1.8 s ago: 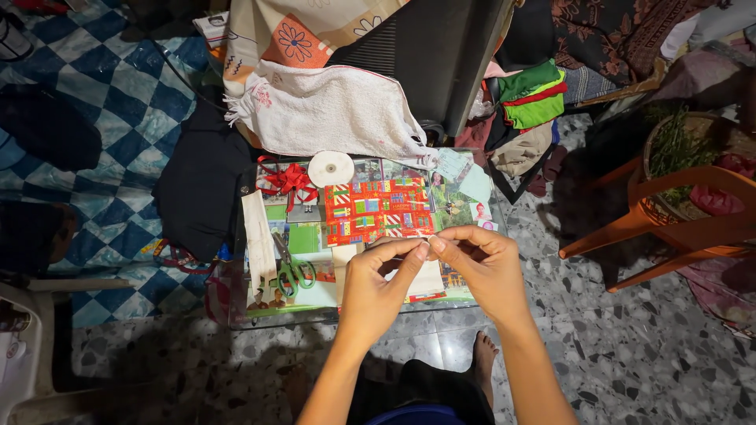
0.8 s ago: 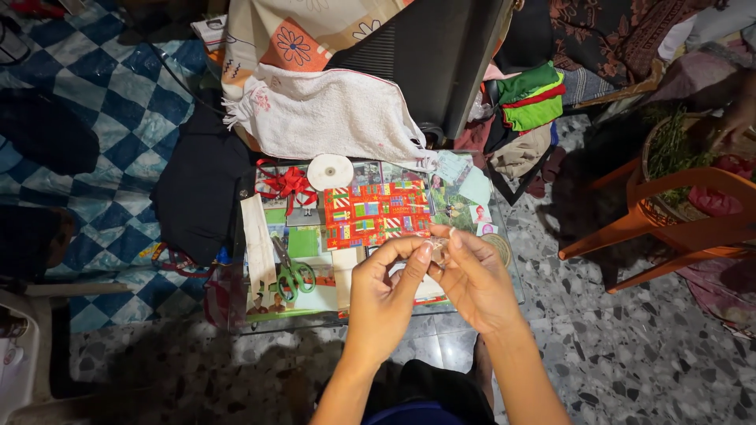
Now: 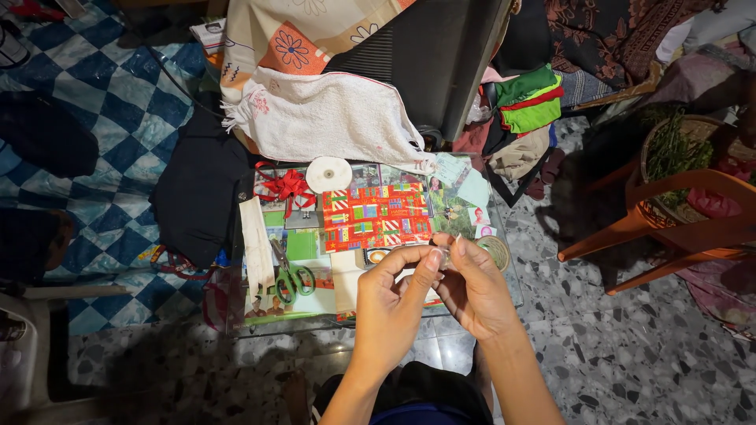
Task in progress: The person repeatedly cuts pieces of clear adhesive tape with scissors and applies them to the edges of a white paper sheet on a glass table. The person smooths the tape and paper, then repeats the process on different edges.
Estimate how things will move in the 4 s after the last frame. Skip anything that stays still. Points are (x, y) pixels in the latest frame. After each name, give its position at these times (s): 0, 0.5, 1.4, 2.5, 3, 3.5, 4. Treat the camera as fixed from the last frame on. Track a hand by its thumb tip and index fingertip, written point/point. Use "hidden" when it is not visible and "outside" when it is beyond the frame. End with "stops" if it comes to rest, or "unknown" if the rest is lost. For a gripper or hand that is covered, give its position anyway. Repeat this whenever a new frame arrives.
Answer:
piece of clear tape: (442, 256) (441, 258) (443, 252) (441, 203) (412, 200) (398, 228) (387, 237)
left hand: (434, 261)/(443, 253) (432, 260)/(440, 253) (439, 259)/(434, 249) (432, 226)/(434, 213) (399, 210)/(400, 205) (391, 231)/(391, 224) (387, 239)/(383, 226)
right hand: (462, 245)/(442, 241) (462, 243)/(438, 241) (457, 247)/(437, 240) (440, 205)/(437, 206) (422, 202)/(410, 199) (408, 227)/(406, 224) (398, 236)/(392, 240)

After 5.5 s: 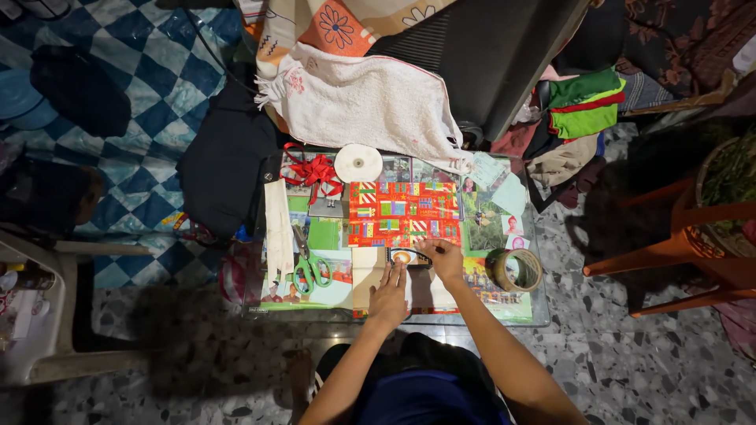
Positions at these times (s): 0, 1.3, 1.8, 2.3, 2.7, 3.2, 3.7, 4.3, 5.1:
piece of clear tape: (415, 247) (418, 294) (416, 293) (419, 240) (414, 245) (446, 282) (418, 304) (412, 308) (401, 267)
left hand: (403, 303)/(403, 265) (419, 268)/(411, 220) (420, 272)/(407, 225) (415, 291)/(411, 280) (403, 293)/(401, 276) (396, 324)/(402, 308) (387, 338)/(400, 314) (377, 350)/(396, 319) (379, 354)/(397, 319)
right hand: (422, 243)/(423, 244) (421, 295)/(422, 298) (424, 295)/(424, 299) (426, 240)/(424, 240) (420, 244)/(420, 244) (448, 284)/(446, 284) (419, 303)/(428, 302) (412, 307)/(420, 308) (400, 265)/(411, 273)

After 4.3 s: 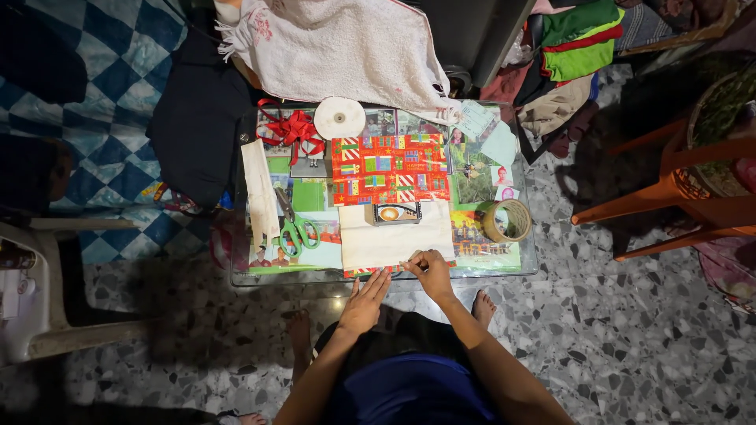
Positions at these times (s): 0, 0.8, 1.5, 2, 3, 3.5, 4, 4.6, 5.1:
roll of clear adhesive tape: (507, 221) (507, 221) (507, 221) (507, 221) (507, 221) (507, 221) (509, 228) (460, 235) (444, 248)
piece of clear tape: (404, 266) (390, 226) (390, 265) (389, 268) (391, 270) (389, 269) hidden hidden hidden
left hand: (371, 308)/(388, 277) (374, 312)/(389, 277) (375, 306)/(382, 280) (373, 305)/(381, 280) (378, 299)/(386, 276) (375, 303)/(381, 280) (375, 303)/(383, 290) (446, 238)/(436, 207) (434, 242)/(432, 229)
right hand: (403, 265)/(412, 265) (389, 224)/(401, 231) (388, 265)/(403, 266) (389, 267)/(402, 269) (388, 268)/(402, 266) (394, 266)/(406, 263) (491, 252)/(504, 233) (469, 270)/(469, 266) (456, 277)/(453, 273)

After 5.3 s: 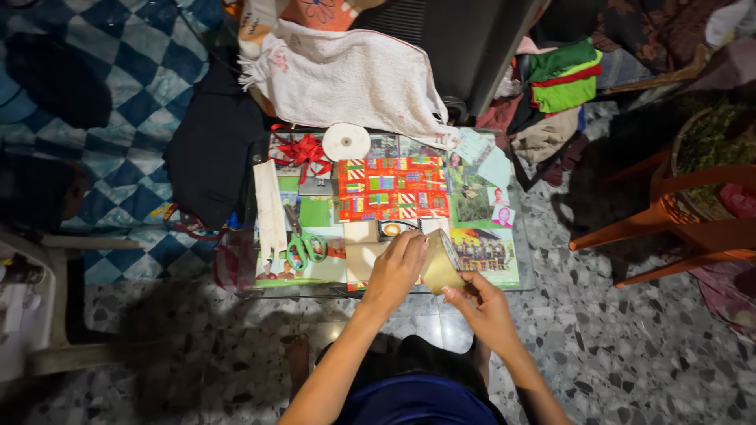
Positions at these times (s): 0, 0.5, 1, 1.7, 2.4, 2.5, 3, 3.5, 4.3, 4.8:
roll of clear adhesive tape: (442, 262) (412, 279) (408, 276) (385, 288) (324, 299) (324, 299) (323, 315) (403, 299) (440, 305) (447, 309)
green-handled scissors: (301, 241) (301, 241) (301, 241) (301, 241) (301, 241) (301, 241) (301, 237) (511, 231) (541, 283) (532, 278)
left hand: (426, 248)/(424, 238) (376, 241)/(381, 237) (387, 257)/(390, 254) (369, 273)/(370, 271) (340, 290)/(307, 273) (340, 296)/(306, 278) (339, 309)/(305, 278) (420, 264)/(404, 241) (438, 241)/(441, 242) (446, 254)/(444, 248)
right hand: (447, 292)/(448, 280) (424, 298)/(426, 292) (422, 300)/(424, 293) (392, 297)/(395, 299) (343, 255)/(345, 253) (323, 254)/(330, 248) (306, 255)/(319, 252) (511, 258)/(508, 235) (531, 317)/(523, 279) (523, 314)/(514, 262)

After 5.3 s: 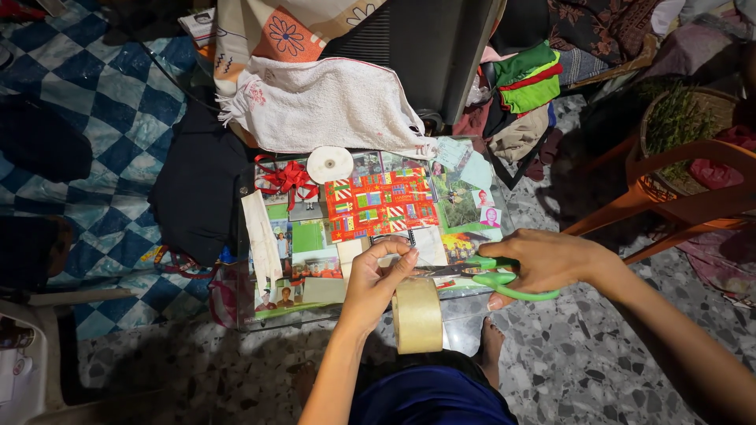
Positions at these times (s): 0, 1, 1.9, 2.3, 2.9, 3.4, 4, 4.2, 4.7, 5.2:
roll of clear adhesive tape: (417, 316) (427, 323) (425, 311) (430, 298) (410, 290) (418, 282) (424, 275) (425, 282) (479, 248) (468, 236)
green-handled scissors: (486, 272) (490, 273) (488, 246) (484, 243) (479, 257) stops
piece of clear tape: hidden hidden (393, 263) (401, 260) (384, 257) (383, 253) (381, 252) (376, 251) (354, 245) (357, 247)
left hand: (414, 257)/(413, 256) (437, 298)/(427, 266) (420, 285)/(404, 253) (422, 264)/(408, 258) (402, 253)/(366, 228) (395, 253)/(364, 239) (389, 249)/(359, 245) (381, 247)/(358, 246) (350, 249)/(333, 241) (351, 255)/(341, 234)
right hand: (490, 309)/(495, 267) (508, 322)/(493, 266) (483, 263)/(502, 259) (476, 245)/(472, 258) (405, 286)/(411, 289) (407, 286)/(417, 288) (410, 285)/(422, 289) (414, 287)/(422, 287) (462, 254)/(470, 247) (456, 250)/(464, 243)

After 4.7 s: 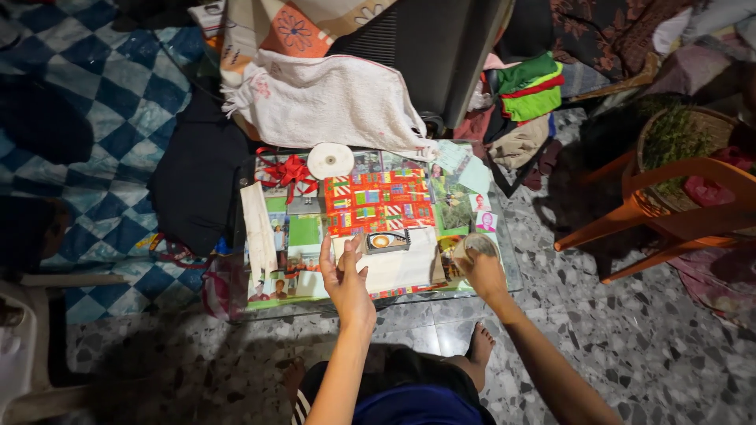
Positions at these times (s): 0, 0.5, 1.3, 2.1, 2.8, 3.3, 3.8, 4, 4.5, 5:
roll of clear adhesive tape: (475, 254) (464, 242) stops
piece of clear tape: (351, 242) (354, 244) (391, 248) (408, 268) (423, 270) (420, 271) (428, 267) (427, 266) (426, 259) (424, 254)
left hand: (347, 245)/(330, 237) (347, 252)/(339, 230) (379, 251)/(373, 225) (399, 278)/(400, 267) (406, 275)/(409, 271) (410, 266)/(419, 259) (422, 270)/(411, 233) stops
right hand: (458, 259)/(466, 252) (451, 255)/(459, 249) (404, 257)/(403, 252) (417, 273)/(421, 258) (444, 276)/(437, 256) (447, 248)/(429, 238) (447, 250)/(424, 252) (447, 251)/(423, 255) (444, 250)/(424, 251) (438, 255)/(425, 259)

